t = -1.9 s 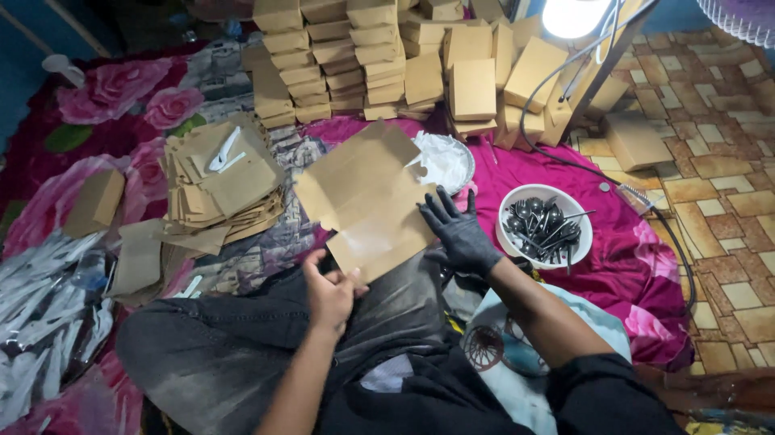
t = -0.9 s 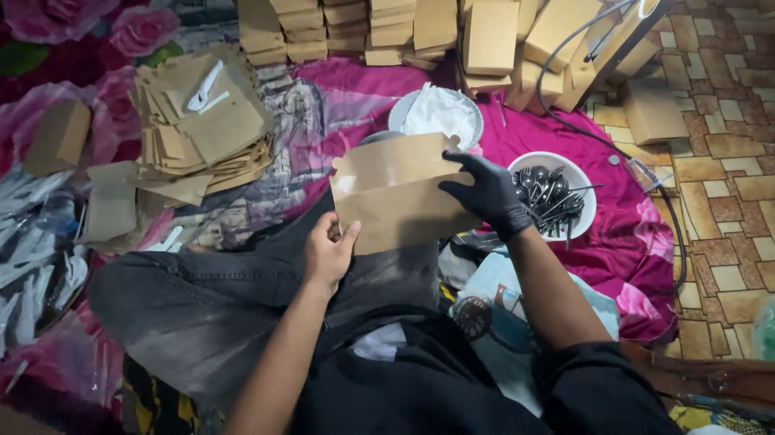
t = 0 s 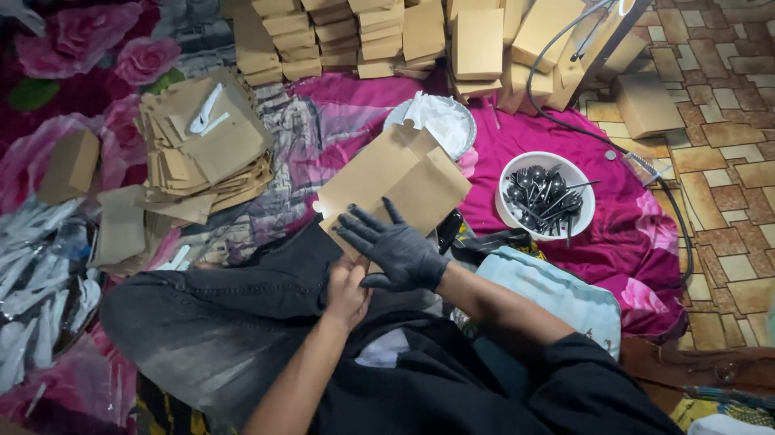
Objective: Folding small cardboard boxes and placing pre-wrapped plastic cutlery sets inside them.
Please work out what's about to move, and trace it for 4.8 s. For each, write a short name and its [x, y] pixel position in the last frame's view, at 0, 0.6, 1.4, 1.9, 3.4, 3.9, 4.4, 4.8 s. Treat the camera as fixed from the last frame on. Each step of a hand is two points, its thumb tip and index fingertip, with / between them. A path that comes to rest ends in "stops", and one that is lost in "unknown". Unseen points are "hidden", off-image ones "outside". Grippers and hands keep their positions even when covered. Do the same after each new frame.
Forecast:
brown cardboard box blank: [394, 193] [381, 209] [397, 198] [388, 207] [412, 184] [402, 187] [391, 190] [394, 191]
left hand: [367, 254]/[374, 256] [369, 253]/[377, 272] [369, 257]/[380, 254] [378, 255]/[382, 272] [385, 250]/[388, 220] [369, 233]/[368, 233] [362, 222]/[344, 221] [365, 221]/[347, 208]
right hand: [363, 288]/[342, 230] [422, 203]/[424, 164] [346, 301]/[329, 242] [410, 208]/[415, 161] [458, 180]/[464, 182] [449, 184]/[456, 182] [431, 185]/[434, 165] [387, 226]/[374, 203]

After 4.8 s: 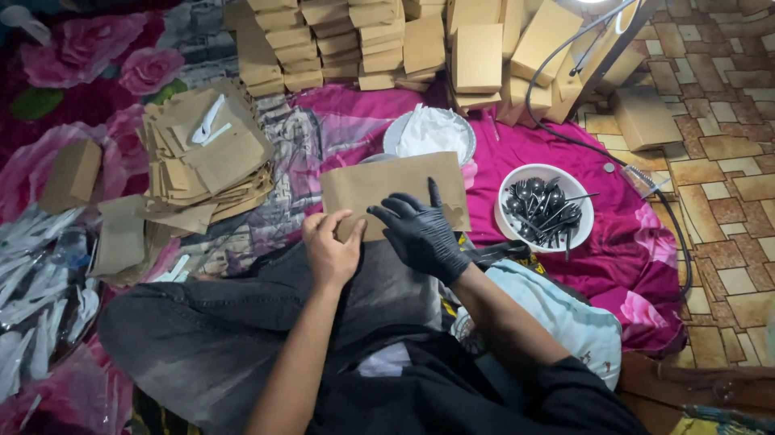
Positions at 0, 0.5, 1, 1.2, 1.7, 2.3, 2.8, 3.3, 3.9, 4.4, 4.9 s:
brown cardboard box blank: [395, 196] [388, 207] [398, 197] [397, 199] [377, 211] [389, 209] [396, 205] [387, 176] [386, 177] [382, 188] [390, 199]
left hand: [365, 226]/[347, 212] [363, 244]/[356, 242] [368, 257]/[371, 255] [370, 256]/[371, 260] [360, 248]/[314, 221] [290, 223]/[323, 227] [334, 220]/[323, 215] [339, 218]/[328, 213] [338, 192]/[332, 179] [369, 230]/[360, 228] [373, 259]/[377, 254]
right hand: [387, 231]/[375, 208] [378, 249]/[376, 196] [353, 296]/[332, 236] [362, 274]/[346, 219] [407, 204]/[405, 164] [447, 190]/[451, 183] [447, 158]/[454, 133] [456, 189]/[460, 170] [415, 161]/[412, 139] [374, 227]/[360, 190] [365, 276]/[346, 225]

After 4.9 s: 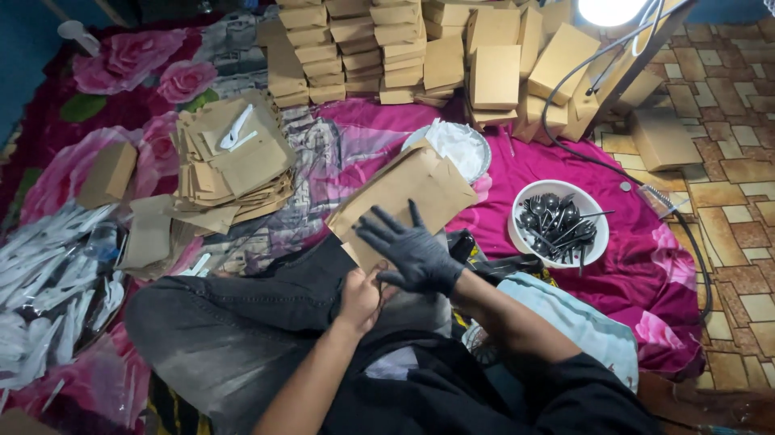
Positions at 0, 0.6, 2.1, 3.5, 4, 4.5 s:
brown cardboard box blank: [402, 205] [389, 215] [475, 165] [414, 209] [415, 209] [431, 211]
left hand: [384, 264]/[388, 259] [382, 260]/[388, 260] [447, 233]/[454, 197] [362, 279]/[380, 249] [383, 255]/[382, 251] [395, 245]/[393, 241]
right hand: [376, 279]/[359, 228] [439, 207]/[446, 167] [507, 177]/[518, 151] [402, 245]/[399, 220] [414, 249]/[403, 197] [403, 252]/[407, 191]

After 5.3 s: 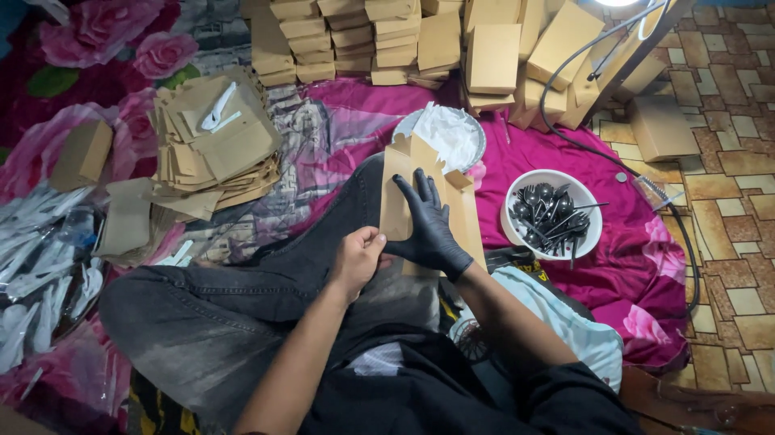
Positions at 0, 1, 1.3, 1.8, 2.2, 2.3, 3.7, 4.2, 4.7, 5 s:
brown cardboard box blank: [429, 205] [427, 206] [418, 209] [397, 188] [390, 208] [390, 207] [391, 206] [390, 208] [382, 204] [360, 183]
left hand: [382, 236]/[388, 239] [387, 238]/[388, 244] [384, 239]/[382, 242] [352, 227]/[354, 231] [356, 261]/[354, 257] [366, 260]/[358, 253] [374, 254]/[362, 258] [382, 261]/[365, 259] [364, 257]/[346, 253] [321, 238]/[302, 232]
right hand: [380, 245]/[395, 177] [382, 248]/[388, 178] [391, 254]/[393, 181] [403, 264]/[386, 238] [396, 259]/[387, 232] [394, 258]/[388, 226] [379, 265]/[386, 198] [413, 266]/[390, 203] [418, 259]/[400, 220] [420, 280]/[405, 217]

